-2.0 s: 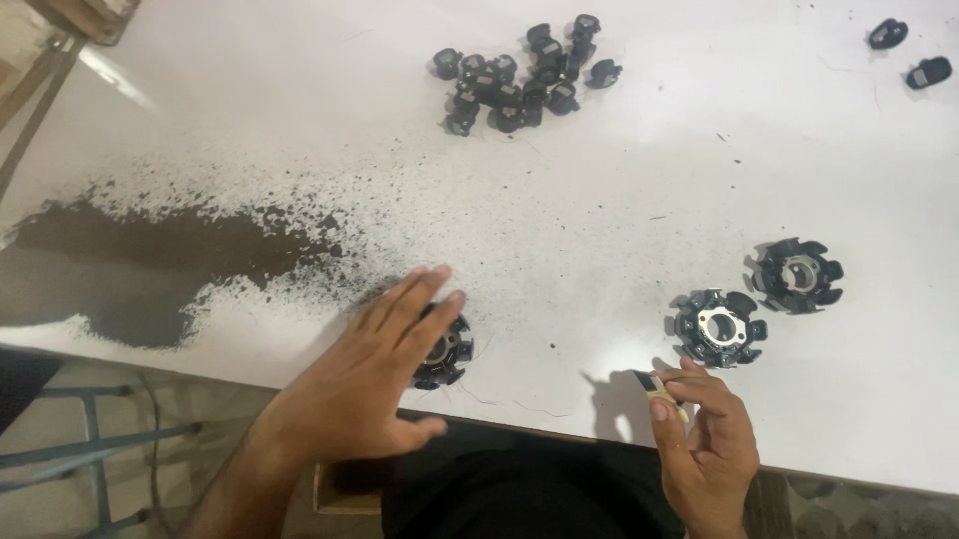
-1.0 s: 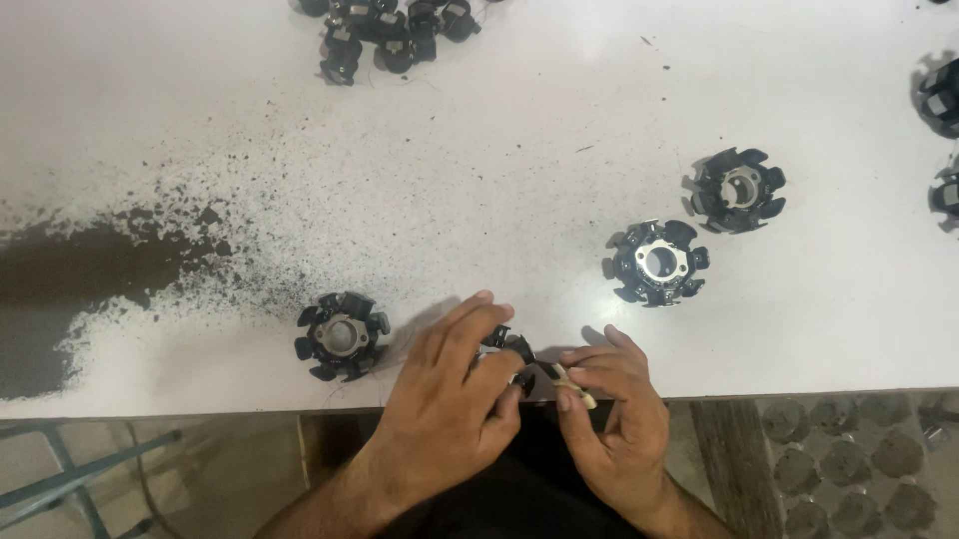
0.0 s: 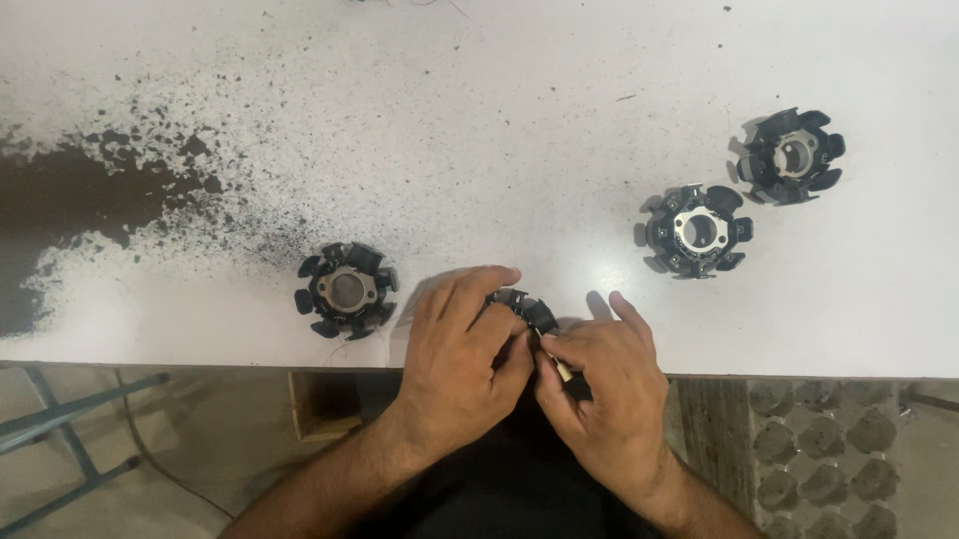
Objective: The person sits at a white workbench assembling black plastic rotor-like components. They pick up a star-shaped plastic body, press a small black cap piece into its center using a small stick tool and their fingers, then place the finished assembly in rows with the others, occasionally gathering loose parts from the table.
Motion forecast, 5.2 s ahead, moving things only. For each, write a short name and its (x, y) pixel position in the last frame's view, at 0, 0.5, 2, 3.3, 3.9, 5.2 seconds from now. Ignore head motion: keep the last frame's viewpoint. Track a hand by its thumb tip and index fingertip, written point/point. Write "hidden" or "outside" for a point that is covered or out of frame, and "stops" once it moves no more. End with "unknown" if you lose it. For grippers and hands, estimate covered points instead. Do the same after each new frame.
small cream-handled blade tool: (554, 359) (543, 341) (548, 358) (608, 323) (500, 324) (485, 309)
black star-shaped rotor with metal hub: (515, 329) (514, 329) (517, 343) (602, 239) stops
black star-shaped rotor with metal hub: (346, 289) (346, 289) (346, 289) (424, 305) (460, 307) (461, 310)
left hand: (523, 340)/(516, 330) (516, 333)/(512, 319) (506, 329)/(504, 307) (475, 337)/(414, 257) (462, 318)/(448, 295) (470, 309)/(457, 302)
right hand: (542, 355)/(550, 341) (543, 349)/(551, 340) (533, 357)/(546, 346) (598, 332)/(620, 322) (493, 328)/(500, 313) (493, 327)/(491, 317)

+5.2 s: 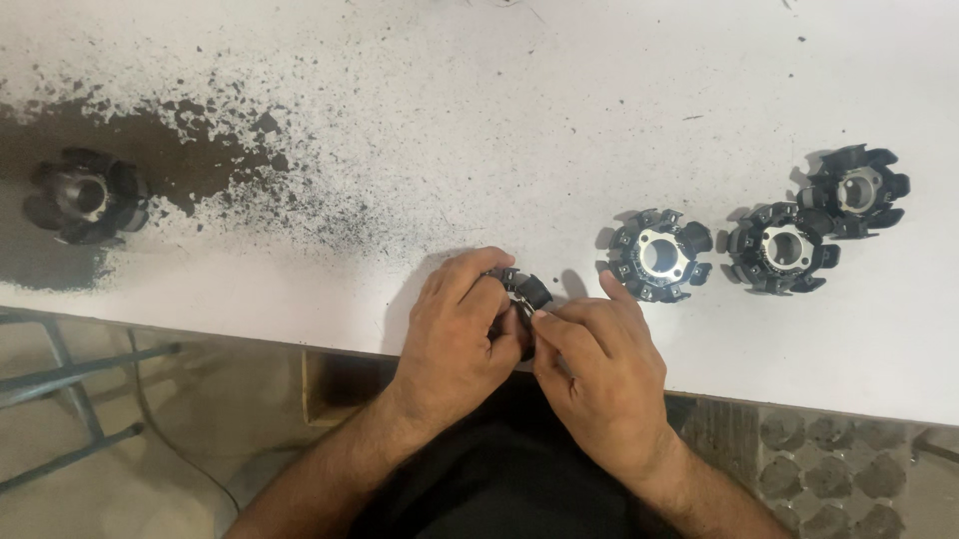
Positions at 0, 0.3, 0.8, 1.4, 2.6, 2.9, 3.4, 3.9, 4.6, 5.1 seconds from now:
small cream-handled blade tool: (532, 313) (566, 327) (557, 315) (538, 321) (560, 300) (692, 265) (646, 356) (571, 359) (572, 355) (557, 337)
black star-shaped rotor with metal hub: (661, 256) (661, 256) (661, 256) (661, 256) (661, 256) (723, 188) (774, 141) stops
black star-shaped rotor with metal hub: (508, 311) (506, 312) (505, 311) (515, 317) (545, 318) (665, 268) (702, 258) stops
black star-shaped rotor with metal hub: hidden hidden hidden hidden (471, 129) (470, 126) (537, 329) stops
left hand: (514, 311)/(503, 303) (508, 314)/(491, 285) (495, 301)/(492, 279) (502, 304)/(501, 289) (514, 321)/(506, 297) (505, 168)/(488, 5) (566, 407)/(566, 301) (527, 339)/(524, 319) (531, 332)/(524, 329) (529, 330)/(530, 323)
right hand: (537, 331)/(540, 322) (551, 326)/(560, 314) (544, 317)/(553, 305) (533, 335)/(543, 326) (562, 316)/(568, 309) (676, 265)/(691, 255) (639, 361)/(663, 353) (557, 355)/(570, 343) stops

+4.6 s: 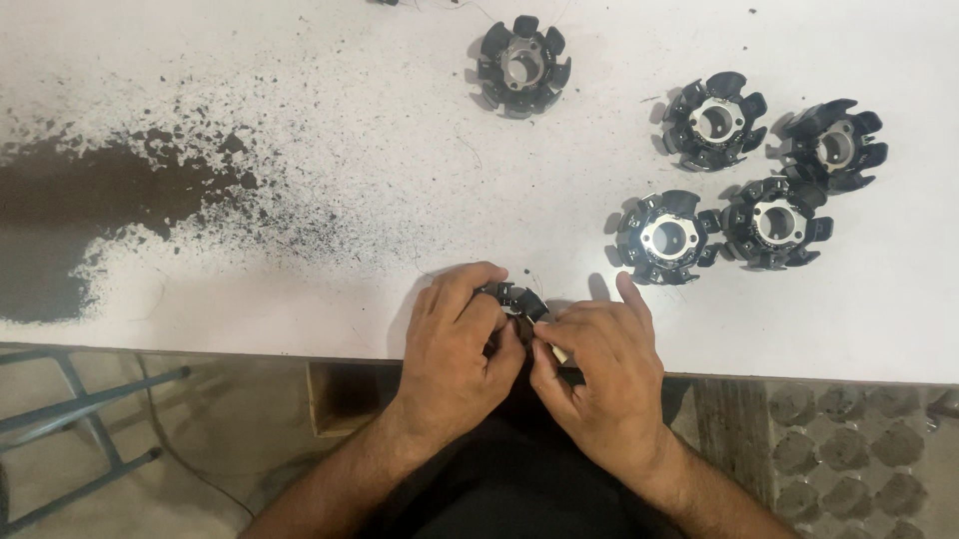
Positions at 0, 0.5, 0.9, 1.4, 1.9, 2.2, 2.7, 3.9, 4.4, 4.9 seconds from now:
small cream-handled blade tool: (550, 344) (534, 329) (570, 334) (558, 325) (551, 310) (537, 328) (529, 331) (698, 267) (565, 317) (549, 331)
black star-shaped rotor with metal hub: (508, 323) (512, 322) (508, 321) (505, 330) (506, 325) (514, 327) (517, 329) (668, 269) (686, 274) (686, 274)
black star-shaped rotor with metal hub: (521, 66) (521, 66) (521, 66) (521, 66) (521, 66) (521, 66) (521, 66) (505, 295) (503, 302) (505, 306)
left hand: (510, 326)/(501, 324) (509, 324)/(507, 316) (505, 321)/(497, 286) (497, 318)/(500, 288) (490, 332)/(498, 311) (499, 314)/(498, 295) (486, 332)/(484, 311) (490, 346)/(556, 242) (518, 312)/(499, 291) (513, 315)/(505, 293)
right hand: (539, 344)/(546, 329) (537, 342)/(540, 334) (553, 331)/(564, 321) (545, 327)/(556, 315) (541, 320)/(552, 307) (535, 340)/(545, 332) (527, 345)/(536, 340) (684, 269)/(700, 260) (570, 332)/(585, 321) (535, 326)/(543, 314)

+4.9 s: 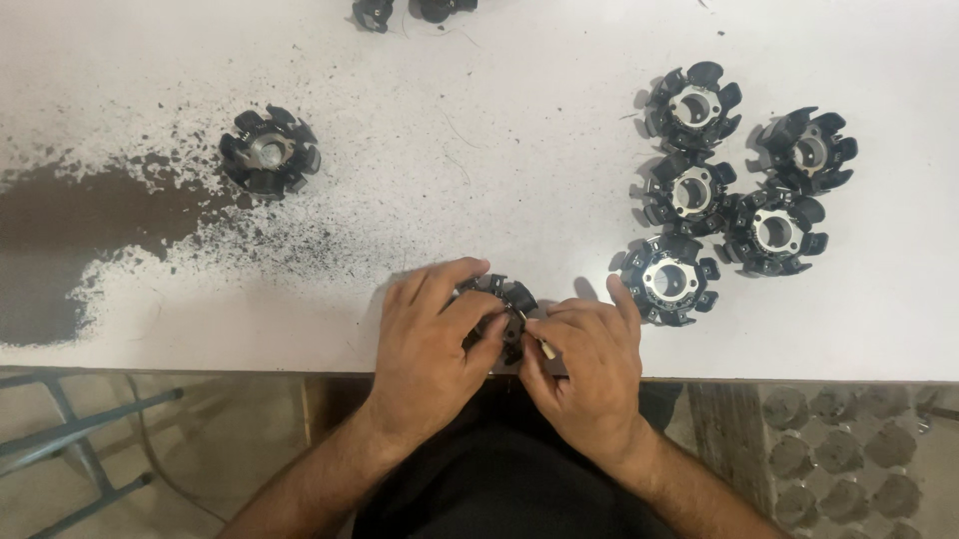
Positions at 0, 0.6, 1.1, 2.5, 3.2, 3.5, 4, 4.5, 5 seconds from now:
small cream-handled blade tool: (539, 340) (540, 335) (530, 329) (530, 330) (518, 328) (516, 319) (648, 255) (640, 299) (515, 332)
black star-shaped rotor with metal hub: (668, 280) (668, 280) (668, 280) (668, 280) (668, 280) (668, 280) (711, 272) (738, 268) (738, 268)
black star-shaped rotor with metal hub: (496, 316) (500, 316) (499, 317) (505, 325) (506, 322) (506, 322) (619, 256) (645, 246) (645, 246)
black star-shaped rotor with metal hub: (270, 151) (270, 151) (270, 151) (270, 151) (270, 151) (270, 151) (299, 171) (473, 319) (477, 314)
left hand: (504, 325)/(496, 304) (506, 319)/(495, 313) (495, 315)/(490, 309) (487, 318)/(481, 303) (481, 322)/(472, 309) (484, 327)/(477, 312) (351, 195)/(227, 115) (528, 367)/(465, 252) (478, 327)/(469, 307)
right hand: (526, 336)/(533, 323) (526, 333)/(532, 320) (527, 332)/(529, 326) (520, 336)/(526, 323) (518, 340)/(525, 334) (517, 330)/(521, 324) (635, 253)/(647, 241) (632, 305)/(652, 296) (508, 333)/(511, 319)

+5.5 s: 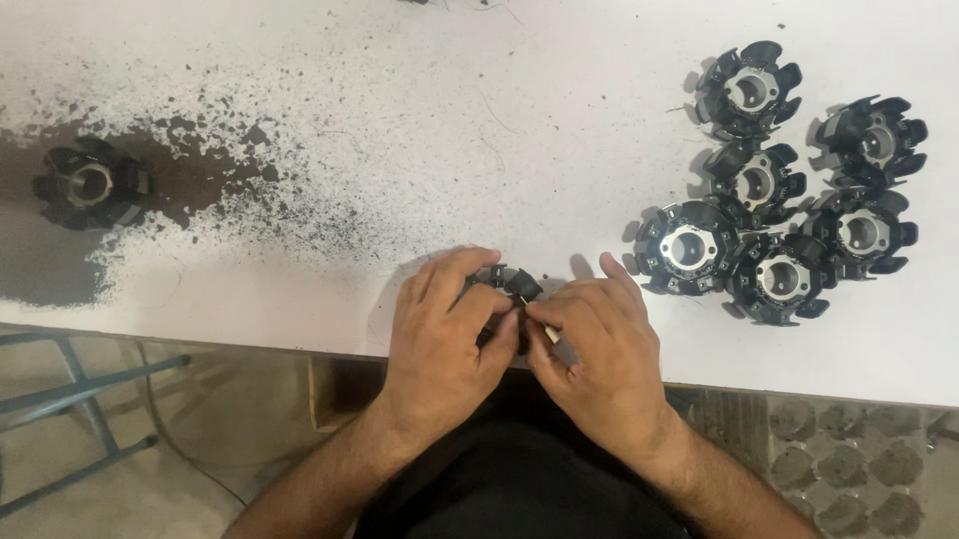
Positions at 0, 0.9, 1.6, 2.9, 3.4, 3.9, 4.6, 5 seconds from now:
small cream-handled blade tool: (544, 325) (544, 330) (543, 302) (516, 315) (515, 314) (648, 275) (645, 326) (550, 332)
black star-shaped rotor with metal hub: (503, 307) (496, 308) (493, 307) (506, 318) (506, 317) (593, 245) stops
black star-shaped rotor with metal hub: (90, 183) (90, 183) (90, 183) (90, 183) (90, 183) (85, 172) (510, 311) (502, 307)
left hand: (511, 320)/(504, 306) (494, 312)/(479, 294) (486, 299)/(471, 281) (473, 320)/(474, 304) (480, 324)/(478, 305) (173, 158)/outside (542, 375)/(533, 250) (513, 324)/(501, 296)
right hand: (533, 326)/(537, 308) (532, 330)/(538, 315) (533, 305)/(543, 293) (517, 332)/(520, 324) (521, 329)/(520, 324) (643, 287)/(657, 280) (647, 342)/(662, 333) (544, 339)/(556, 328)

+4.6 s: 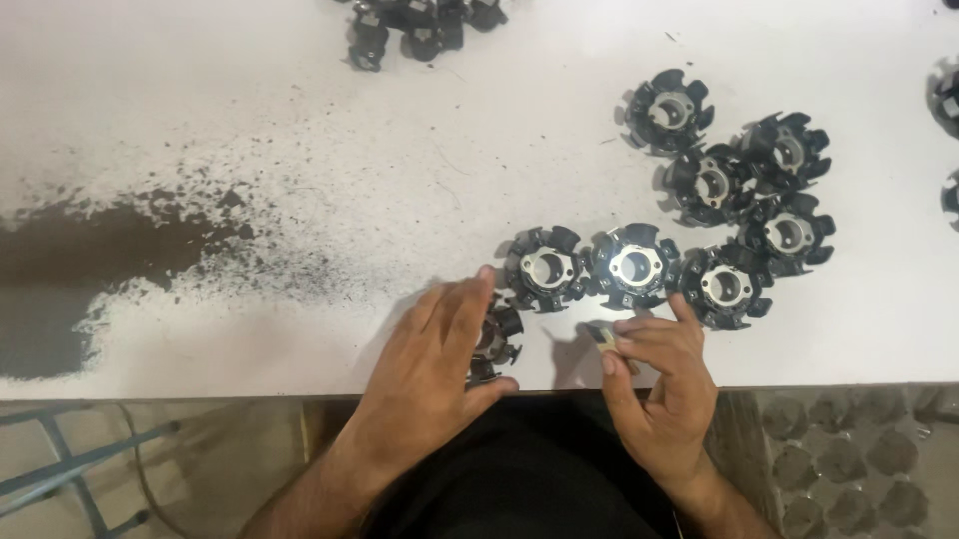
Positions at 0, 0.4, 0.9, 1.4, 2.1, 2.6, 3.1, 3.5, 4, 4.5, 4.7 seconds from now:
small cream-handled blade tool: (605, 340) (517, 355) (518, 359) (522, 359) (522, 363) (520, 362) (509, 351) (536, 358) (520, 340) (519, 338) (507, 349)
left hand: (516, 397)/(490, 279) (483, 350)/(468, 326) (479, 354)/(477, 336) (477, 348)/(469, 343) (485, 347)/(476, 329) (487, 346)/(478, 339) (480, 346)/(471, 344) (466, 340)/(444, 326) (468, 336)/(454, 313) (462, 351)/(462, 334) (468, 338)/(463, 322)
right hand: (609, 355)/(620, 344) (514, 362)/(521, 350) (507, 352)/(513, 344) (508, 360)/(515, 348) (514, 363)/(517, 347) (509, 360)/(513, 347) (508, 358)/(510, 349) (523, 354)/(529, 340) (511, 344)/(516, 332) (507, 340)/(511, 328) (505, 361)/(511, 351)

